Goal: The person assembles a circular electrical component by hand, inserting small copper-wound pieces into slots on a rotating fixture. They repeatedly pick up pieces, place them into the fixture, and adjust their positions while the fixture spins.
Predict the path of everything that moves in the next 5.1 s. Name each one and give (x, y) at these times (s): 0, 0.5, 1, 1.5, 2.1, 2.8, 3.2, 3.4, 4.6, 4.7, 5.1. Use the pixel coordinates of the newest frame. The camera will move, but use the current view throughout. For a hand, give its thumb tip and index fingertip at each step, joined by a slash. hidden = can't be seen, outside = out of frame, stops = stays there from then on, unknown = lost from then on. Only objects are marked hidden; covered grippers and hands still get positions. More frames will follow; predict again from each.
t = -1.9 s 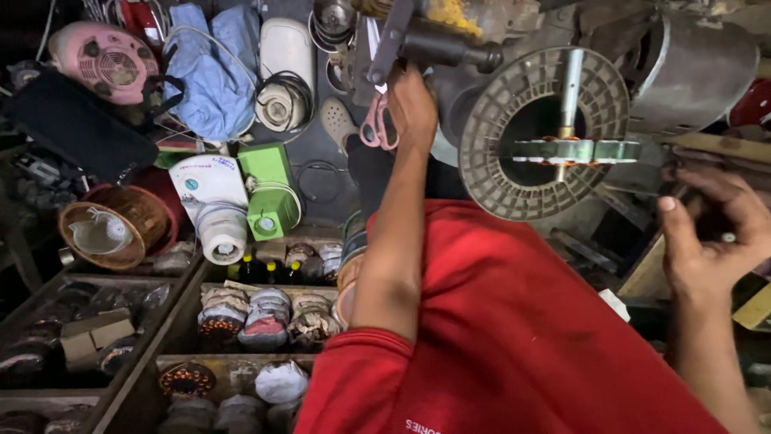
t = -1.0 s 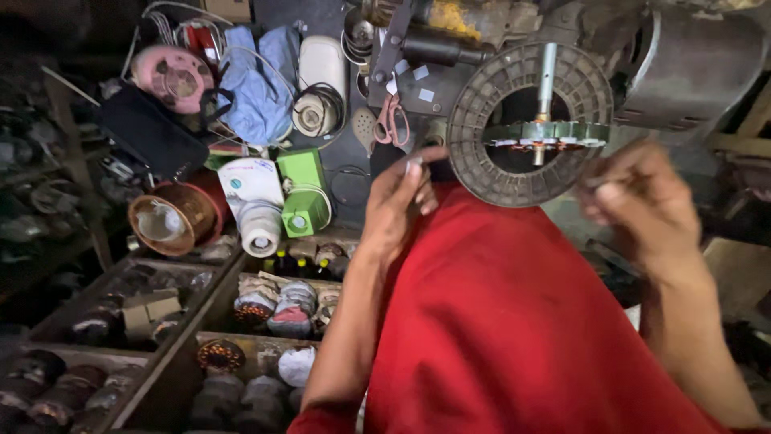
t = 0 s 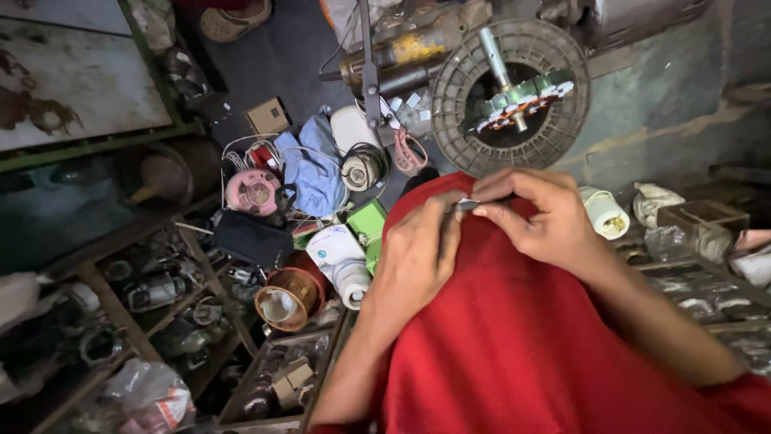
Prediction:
copper-wound stator with metal shaft: (518, 104) (518, 104) (518, 104) (520, 100) (517, 97) (523, 91) (517, 102) (520, 105) (523, 117) stops
small white insulation paper piece: (466, 203) (476, 203) (494, 175) (512, 127) (515, 115) hidden hidden hidden (516, 120) stops
short dark rod tool: (475, 206) hidden hidden hidden (545, 142) (539, 121) (554, 105) (564, 107) (590, 139) stops
left hand: (460, 219)/(457, 197) (468, 193)/(472, 194) (484, 185)/(468, 148) (481, 140)/(474, 121) (488, 139)/(492, 109) (489, 133)/(500, 101) (481, 131)/(499, 99) (485, 128)/(501, 97) (506, 129)/(492, 116) (507, 127)/(491, 116) (503, 124)/(492, 114)
right hand: (482, 208)/(485, 197) (487, 210)/(490, 196) (506, 183)/(511, 172) (523, 140)/(530, 126) (525, 125)/(532, 114) (517, 119)/(536, 98) (525, 108)/(528, 82) (525, 110)/(529, 82) (533, 132)/(534, 115) (531, 128)/(534, 112) (531, 120)/(532, 105)

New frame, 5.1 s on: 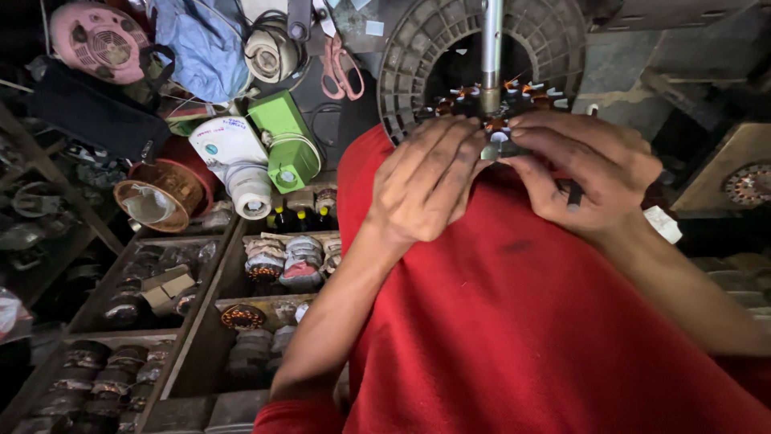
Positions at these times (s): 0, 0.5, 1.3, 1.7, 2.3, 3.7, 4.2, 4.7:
copper-wound stator with metal shaft: (495, 123) (494, 118) (484, 113) (489, 112) (492, 109) (491, 81) (489, 80) (462, 101)
short dark rod tool: (575, 194) (576, 185) (574, 151) (572, 144) (568, 133) (570, 107) hidden hidden
left hand: (477, 143)/(471, 132) (483, 141)/(470, 126) (484, 131)/(472, 94) (488, 130)/(476, 95) (484, 118)/(474, 89) (483, 94)/(470, 60) (475, 99)/(452, 51) (440, 95)/(408, 55)
right hand: (512, 146)/(520, 131) (509, 145)/(524, 125) (509, 123)/(513, 84) (500, 121)/(513, 87) (508, 115)/(515, 84) (504, 100)/(509, 60) (515, 88)/(523, 40) (489, 63)/outside

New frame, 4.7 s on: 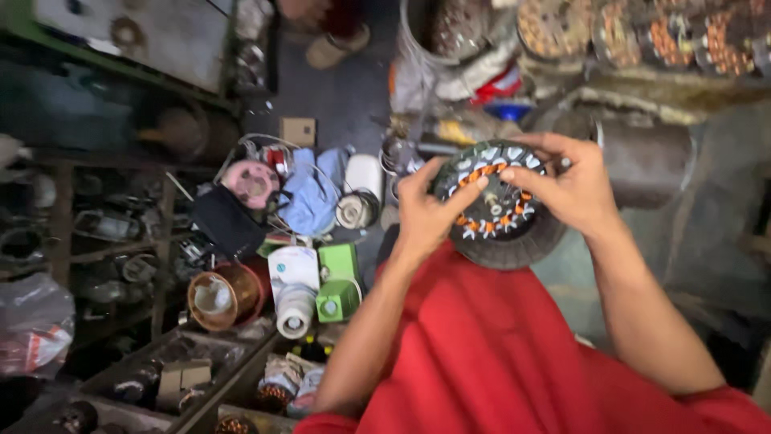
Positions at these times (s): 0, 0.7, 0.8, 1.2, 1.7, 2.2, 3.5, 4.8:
copper-wound stator with metal shaft: (492, 193) (292, 135) (267, 126) (200, 103) (153, 86) (158, 63) (165, 62) (167, 84)
short dark rod tool: hidden (404, 133) (370, 130) (267, 77) hidden hidden hidden (262, 76)
left hand: (479, 184)/(466, 166) (268, 143)/(266, 126) (248, 143)/(245, 123) (216, 125)/(181, 104) (196, 90)/(171, 107) (198, 74)/(169, 92) (199, 74)/(174, 74) (175, 92)/(146, 87)
right hand: (507, 175)/(508, 144) (364, 144)/(358, 111) (333, 141)/(326, 100) (233, 86)/(212, 44) (190, 78)/(94, 39) (173, 63)/(101, 23) (194, 74)/(120, 58) (257, 80)/(217, 45)

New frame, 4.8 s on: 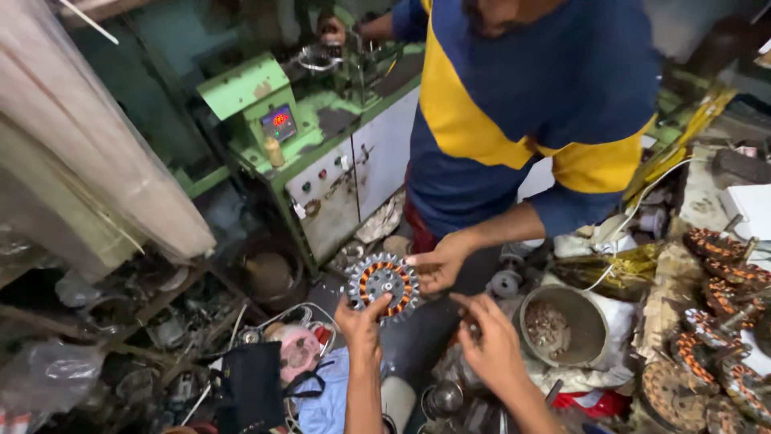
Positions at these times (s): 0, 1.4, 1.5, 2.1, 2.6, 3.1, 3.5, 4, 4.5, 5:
copper-wound stator with metal shaft: (384, 287) (449, 335) (462, 339) outside outside outside outside outside outside outside
short dark rod tool: (473, 329) hidden hidden outside outside outside outside outside outside outside
left hand: (389, 296)/(366, 280) (446, 350)/(435, 319) (459, 353)/(450, 320) outside/(539, 420) outside outside outside outside outside outside

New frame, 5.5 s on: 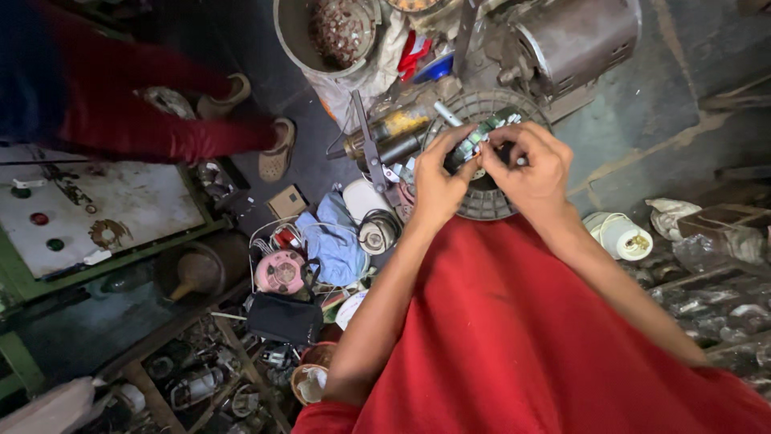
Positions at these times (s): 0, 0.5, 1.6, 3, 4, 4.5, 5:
copper-wound stator with metal shaft: (481, 137) (479, 137) (473, 136) (491, 154) (477, 151) (475, 142) (499, 129)
short dark rod tool: (518, 159) (525, 150) (510, 152) hidden (552, 126) (521, 165) hidden
left hand: (480, 157)/(472, 126) (482, 156)/(474, 121) (478, 152)/(466, 116) (485, 124)/(487, 118) (424, 170)/(418, 156) (439, 169)/(432, 146) (464, 159)/(479, 119)
right hand: (485, 145)/(494, 133) (489, 133)/(500, 129) (483, 131)/(489, 127) (506, 137)/(503, 113) (511, 132)/(506, 108) (482, 150)/(490, 136) (484, 148)/(490, 138)

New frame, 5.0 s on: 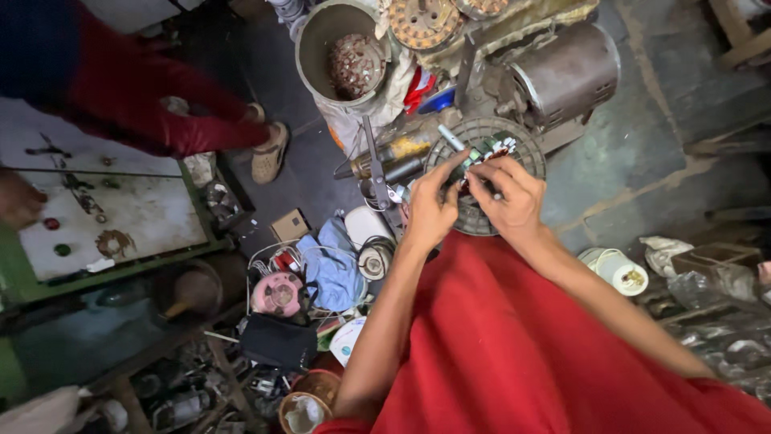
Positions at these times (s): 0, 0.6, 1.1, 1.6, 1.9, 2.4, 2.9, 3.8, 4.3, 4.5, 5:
copper-wound stator with metal shaft: (481, 159) (482, 171) (481, 178) (474, 170) (468, 182) stops
short dark rod tool: hidden hidden hidden (524, 173) (549, 196) (589, 202) (586, 204) (594, 200) (596, 205) (589, 207) (581, 201)
left hand: (454, 187)/(466, 151) (461, 168)/(467, 157) (427, 162)/(435, 149) (434, 217)/(435, 212) (434, 200)/(431, 198) (435, 208)/(411, 194) (422, 206)/(417, 184) (415, 204)/(416, 178) (414, 204)/(414, 194) (438, 198)/(414, 194) (443, 189)/(418, 186)
right hand: (471, 177)/(476, 168) (478, 179)/(478, 157) (488, 173)/(480, 157) (489, 175)/(483, 154) (522, 176)/(518, 162) (562, 179)/(560, 171) (556, 183)/(553, 173) (565, 181)/(562, 171) (570, 182)/(569, 177) (563, 185)/(561, 182) (551, 187)/(550, 185)

